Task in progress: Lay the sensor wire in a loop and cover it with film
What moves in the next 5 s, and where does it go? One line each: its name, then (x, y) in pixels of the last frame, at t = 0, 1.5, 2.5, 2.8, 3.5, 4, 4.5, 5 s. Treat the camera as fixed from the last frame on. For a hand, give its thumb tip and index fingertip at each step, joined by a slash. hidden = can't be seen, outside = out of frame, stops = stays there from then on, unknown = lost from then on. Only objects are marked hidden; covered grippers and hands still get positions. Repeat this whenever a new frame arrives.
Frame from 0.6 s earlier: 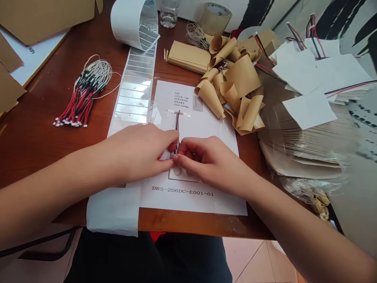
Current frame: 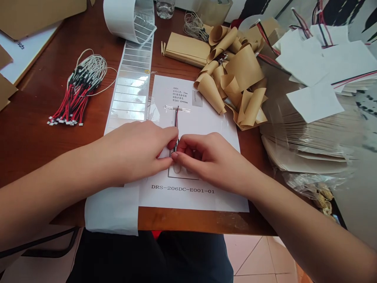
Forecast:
sensor wire with red and black leads: (176, 141) (178, 142) (178, 141) (178, 141) (178, 140) (178, 139) (178, 133) (177, 142)
right hand: (174, 156)/(181, 164) (176, 155)/(188, 164) (177, 130)/(193, 147) (182, 128)/(198, 143) (205, 104)/(216, 118) (250, 80)/(258, 93) (189, 154)/(183, 159) (182, 161)/(190, 164)

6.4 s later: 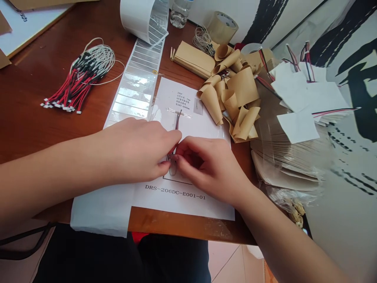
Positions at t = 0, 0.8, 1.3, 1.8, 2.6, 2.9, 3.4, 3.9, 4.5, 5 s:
small silver foil tape piece: (171, 158) (170, 155) (190, 136) (188, 137) (176, 153) (182, 145) (185, 139) (187, 139) stops
sensor wire with red and black leads: (176, 145) (175, 143) (176, 147) (175, 146) (176, 145) (176, 158) stops
left hand: (167, 157)/(165, 151) (167, 158)/(167, 147) (168, 160)/(166, 146) (164, 163)/(160, 150) (169, 155)/(160, 153) (178, 149)/(170, 150) (180, 146)/(172, 153) (180, 146)/(171, 155) (179, 150)/(172, 157) (179, 145)/(175, 153)
right hand: (181, 159)/(183, 165) (173, 157)/(176, 157) (187, 136)/(195, 142) (190, 136)/(194, 141) (178, 151)/(178, 159) (181, 142)/(186, 150) (191, 131)/(197, 135) (182, 140)/(185, 142) (184, 138)/(188, 143) (187, 136)/(188, 143)

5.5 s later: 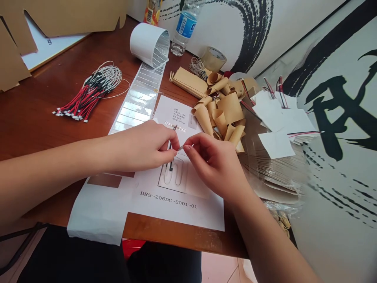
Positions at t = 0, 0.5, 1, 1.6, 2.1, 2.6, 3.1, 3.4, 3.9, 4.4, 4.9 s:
small silver foil tape piece: (180, 148) (177, 154) (168, 165) (167, 165) (167, 165) (167, 165) hidden hidden hidden hidden hidden
sensor wire with red and black leads: (171, 146) (170, 154) (170, 152) (169, 154) (168, 153) (168, 155) stops
left hand: (172, 153)/(174, 154) (168, 149)/(169, 142) (168, 157)/(165, 150) (167, 161)/(165, 152) (167, 162)/(164, 154) (164, 165)/(163, 157) (165, 165)/(161, 160) (164, 165)/(158, 161) (162, 162)/(159, 162) stops
right hand: (186, 148)/(185, 153) (182, 150)/(183, 159) (169, 163)/(171, 173) (171, 163)/(171, 171) (171, 163)/(170, 170) (171, 164)/(169, 169) (170, 164)/(170, 171) (170, 165)/(170, 171) (170, 168)/(171, 172) stops

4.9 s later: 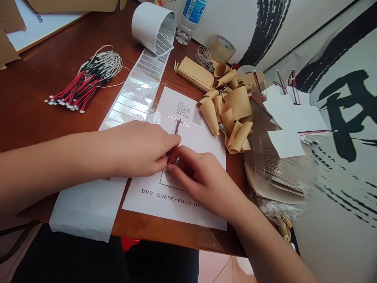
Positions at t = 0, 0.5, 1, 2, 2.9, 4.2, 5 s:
right hand: (172, 168)/(173, 170) (172, 167)/(172, 170) (173, 168)/(173, 170) (173, 167)/(172, 169) (173, 166)/(174, 169) (171, 167)/(174, 169) (172, 160)/(180, 167)

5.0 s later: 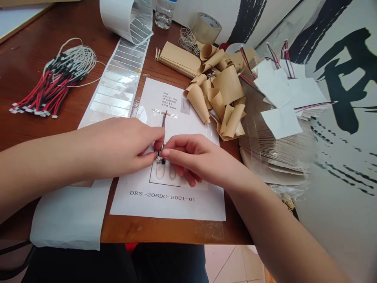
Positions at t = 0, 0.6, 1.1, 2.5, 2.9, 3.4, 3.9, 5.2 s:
sensor wire with red and black leads: (161, 147) (162, 147) (164, 144) (166, 141) (165, 141) (167, 138) (178, 127) (170, 140)
left hand: (153, 155)/(147, 153) (154, 154)/(148, 152) (154, 156)/(148, 152) (155, 155)/(146, 149) (155, 156)/(147, 149) (155, 158)/(146, 150) (162, 155)/(145, 148) (166, 144)/(155, 140)
right hand: (156, 158)/(167, 164) (157, 152)/(169, 164) (161, 152)/(165, 163) (163, 152)/(167, 164) (160, 158)/(165, 165) (162, 159)/(169, 164) (164, 157)/(175, 163) (166, 152)/(171, 164)

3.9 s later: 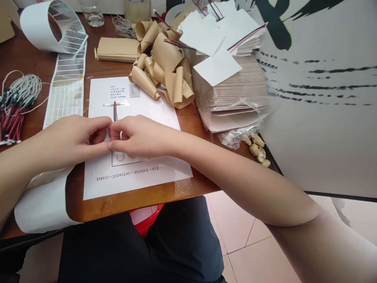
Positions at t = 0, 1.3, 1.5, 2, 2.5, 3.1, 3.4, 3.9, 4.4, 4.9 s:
sensor wire with red and black leads: (115, 116) (114, 129) (112, 130) (115, 135) (116, 134) (117, 134) (116, 133) (116, 134) stops
left hand: (115, 145)/(99, 144) (116, 134)/(108, 135) (112, 134)/(107, 134) (111, 145)/(110, 145) (118, 146)/(112, 148) (117, 139)/(114, 137) (116, 144)/(112, 139) (113, 142)/(110, 138) (115, 149)/(112, 140) (112, 132)/(108, 130)
right hand: (109, 145)/(120, 146) (110, 140)/(118, 148) (109, 134)/(119, 145) (114, 126)/(116, 132) (117, 115)/(116, 122) (117, 91)/(114, 102) (121, 74)/(117, 84) (129, 97)/(136, 104) (125, 113)/(140, 122) (107, 99)/(126, 121)

